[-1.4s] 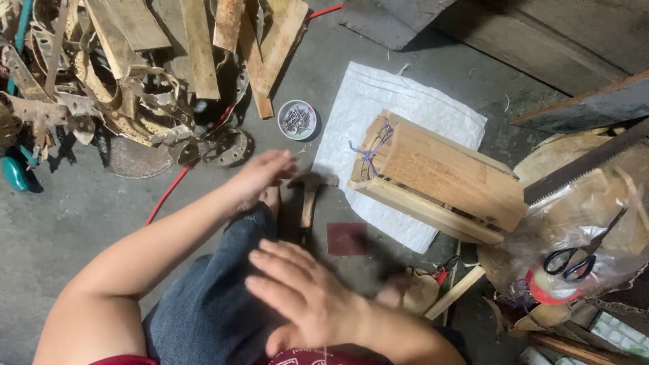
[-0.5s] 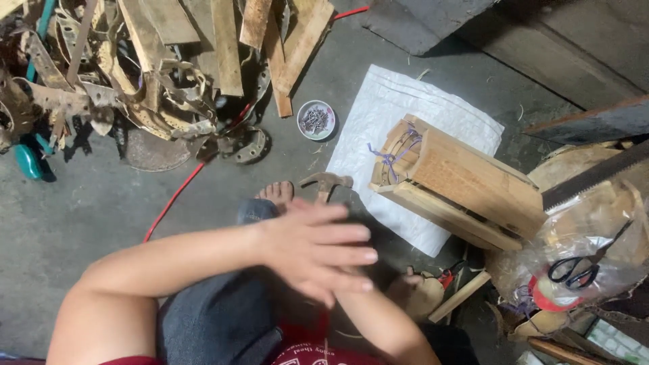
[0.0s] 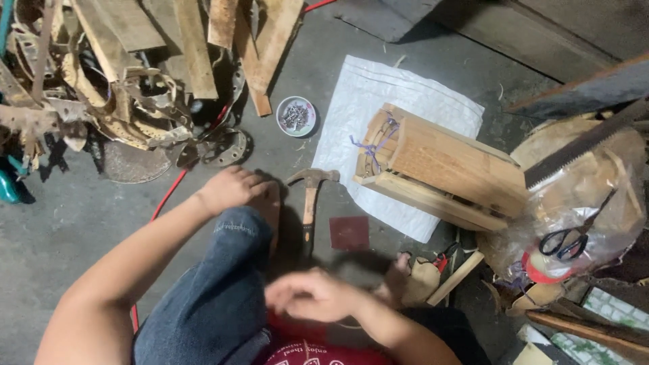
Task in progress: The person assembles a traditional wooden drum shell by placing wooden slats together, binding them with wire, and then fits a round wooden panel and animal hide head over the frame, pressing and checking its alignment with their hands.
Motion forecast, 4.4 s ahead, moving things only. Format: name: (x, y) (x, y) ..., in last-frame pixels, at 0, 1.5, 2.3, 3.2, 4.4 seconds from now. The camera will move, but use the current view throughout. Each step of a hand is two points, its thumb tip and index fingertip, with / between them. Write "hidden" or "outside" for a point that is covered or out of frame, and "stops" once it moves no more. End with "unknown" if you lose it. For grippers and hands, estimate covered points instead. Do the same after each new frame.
left hand: (258, 195)/(272, 183) (254, 206)/(257, 190) (258, 203)/(254, 192) (271, 197)/(265, 185) (274, 191)/(269, 182)
right hand: (285, 310)/(266, 295) (371, 289)/(385, 300) (375, 276)/(387, 291) stops

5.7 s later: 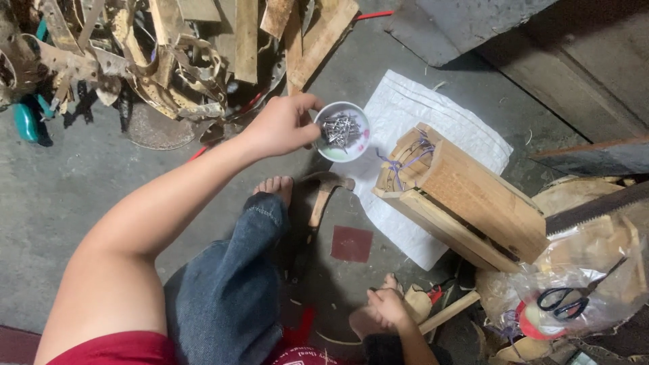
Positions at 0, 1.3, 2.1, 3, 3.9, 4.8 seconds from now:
small bowl of nails: (342, 132) (329, 122) (335, 123) stops
left hand: (314, 128)/(325, 117) (310, 121)/(314, 112) (333, 127)/(328, 121) (335, 153)/(336, 161) (345, 275)/(351, 277) (421, 186)/(416, 179)
right hand: (369, 290)/(372, 309) (367, 289)/(374, 308) (367, 289)/(376, 306) (362, 296)/(370, 308) (356, 283)/(361, 274) (540, 243)/(535, 248)

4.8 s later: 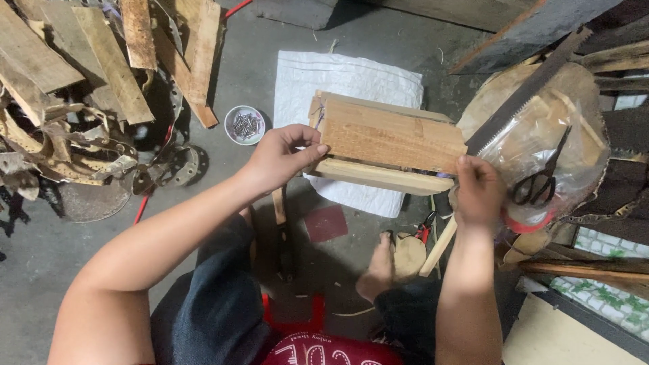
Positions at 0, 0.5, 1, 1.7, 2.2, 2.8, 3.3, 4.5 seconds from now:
reddish-brown wooden slat: (393, 139) (392, 140) (394, 140) (389, 154) (386, 161) (385, 164) (384, 165) (386, 159)
left hand: (326, 152)/(322, 147) (324, 151)/(324, 145) (327, 151)/(322, 144) (323, 159)/(319, 151) (329, 137)/(315, 152) (330, 134)/(319, 138) (330, 134)/(330, 152) (333, 147)/(335, 145)
right hand: (463, 154)/(461, 161) (459, 156)/(459, 166) (460, 155)/(461, 170) (457, 162)/(457, 174) (464, 152)/(454, 167) (454, 153)/(452, 170) (453, 153)/(452, 172) (460, 159)/(449, 178)

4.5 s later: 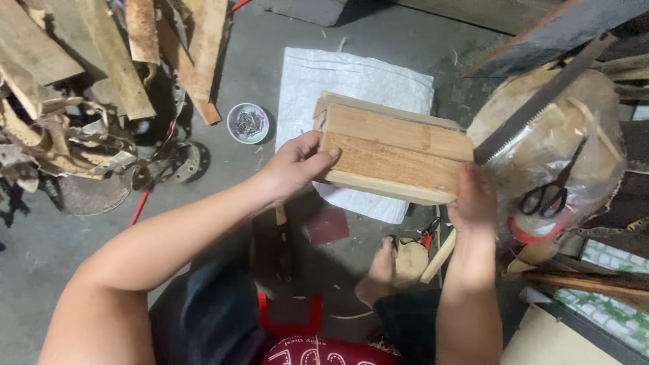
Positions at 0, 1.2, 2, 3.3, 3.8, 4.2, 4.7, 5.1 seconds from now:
reddish-brown wooden slat: (394, 164) (394, 163) (395, 164) (393, 172) (389, 179) (389, 173) (394, 169) (394, 169)
left hand: (339, 151)/(342, 147) (335, 146)/(341, 151) (329, 141)/(336, 149) (325, 152)/(337, 155) (326, 159)/(339, 158) (288, 130)/(298, 131) (225, 146)/(228, 149) (233, 134)/(228, 132)
right hand: (473, 167)/(460, 186) (472, 171)/(461, 185) (468, 171)/(460, 186) (464, 179)/(450, 177) (462, 184)/(450, 184) (467, 179)/(458, 190) (476, 181)/(469, 193) (484, 194)/(476, 181)

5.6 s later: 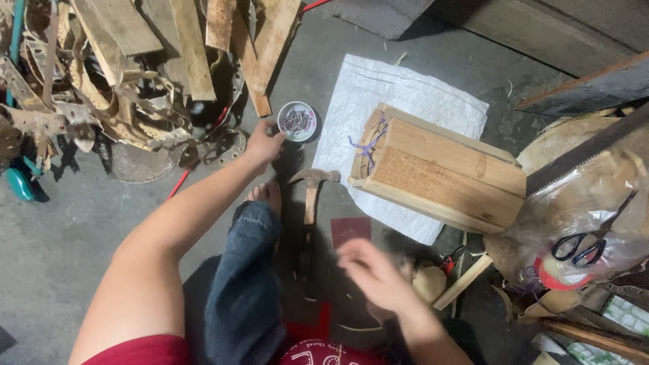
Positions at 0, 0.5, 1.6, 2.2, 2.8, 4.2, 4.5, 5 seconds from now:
small bowl of nails: (297, 121) (301, 125) (287, 150) (282, 130) stops
left hand: (283, 131)/(276, 123) (283, 132)/(290, 114) (276, 158)/(279, 140) (269, 135)/(266, 122) (307, 136)/(307, 127) (382, 125)/(371, 154) (382, 140)/(383, 156) (399, 138)/(399, 155)
right hand: (351, 265)/(343, 253) (308, 250)/(304, 238) (299, 234)/(299, 227) (302, 251)/(301, 243) (494, 267)/(480, 243) (549, 191)/(507, 178) (520, 191)/(510, 185) (514, 196)/(510, 190)

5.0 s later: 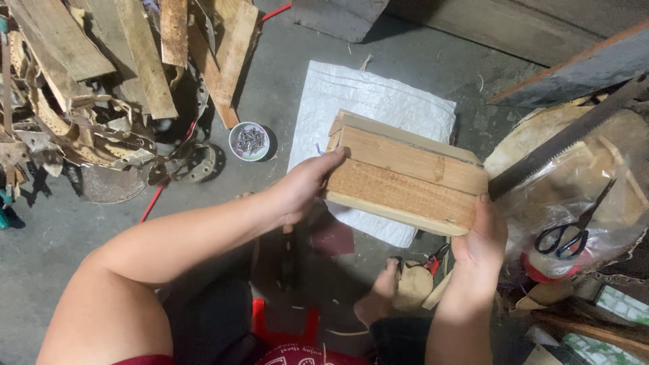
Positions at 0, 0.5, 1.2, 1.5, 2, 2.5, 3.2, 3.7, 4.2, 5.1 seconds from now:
wooden slat drum shell: (406, 172) (407, 170) (407, 172) (407, 173) (398, 170) (376, 164) (377, 167) (383, 168) (372, 164) (463, 201)
reddish-brown wooden slat: (404, 193) (408, 191) (406, 190) (405, 190) (392, 187) (375, 180) (382, 180) (389, 182) (374, 180) hidden
left hand: (351, 147)/(361, 161) (344, 153)/(355, 165) (347, 157)/(363, 167) (350, 155)/(365, 166) (337, 158)/(346, 164) (333, 103)/(327, 85) (426, 233)/(463, 150) (418, 233)/(460, 154) (421, 237)/(457, 136) (379, 257)/(419, 164)
right hand: (484, 193)/(481, 187) (481, 188)/(473, 185) (486, 182)/(485, 180) (490, 183)/(478, 181) (518, 213)/(482, 200) (436, 237)/(410, 227) (407, 226)/(389, 206) (429, 227)/(412, 189) (424, 220)/(408, 182) (429, 265)/(503, 227)

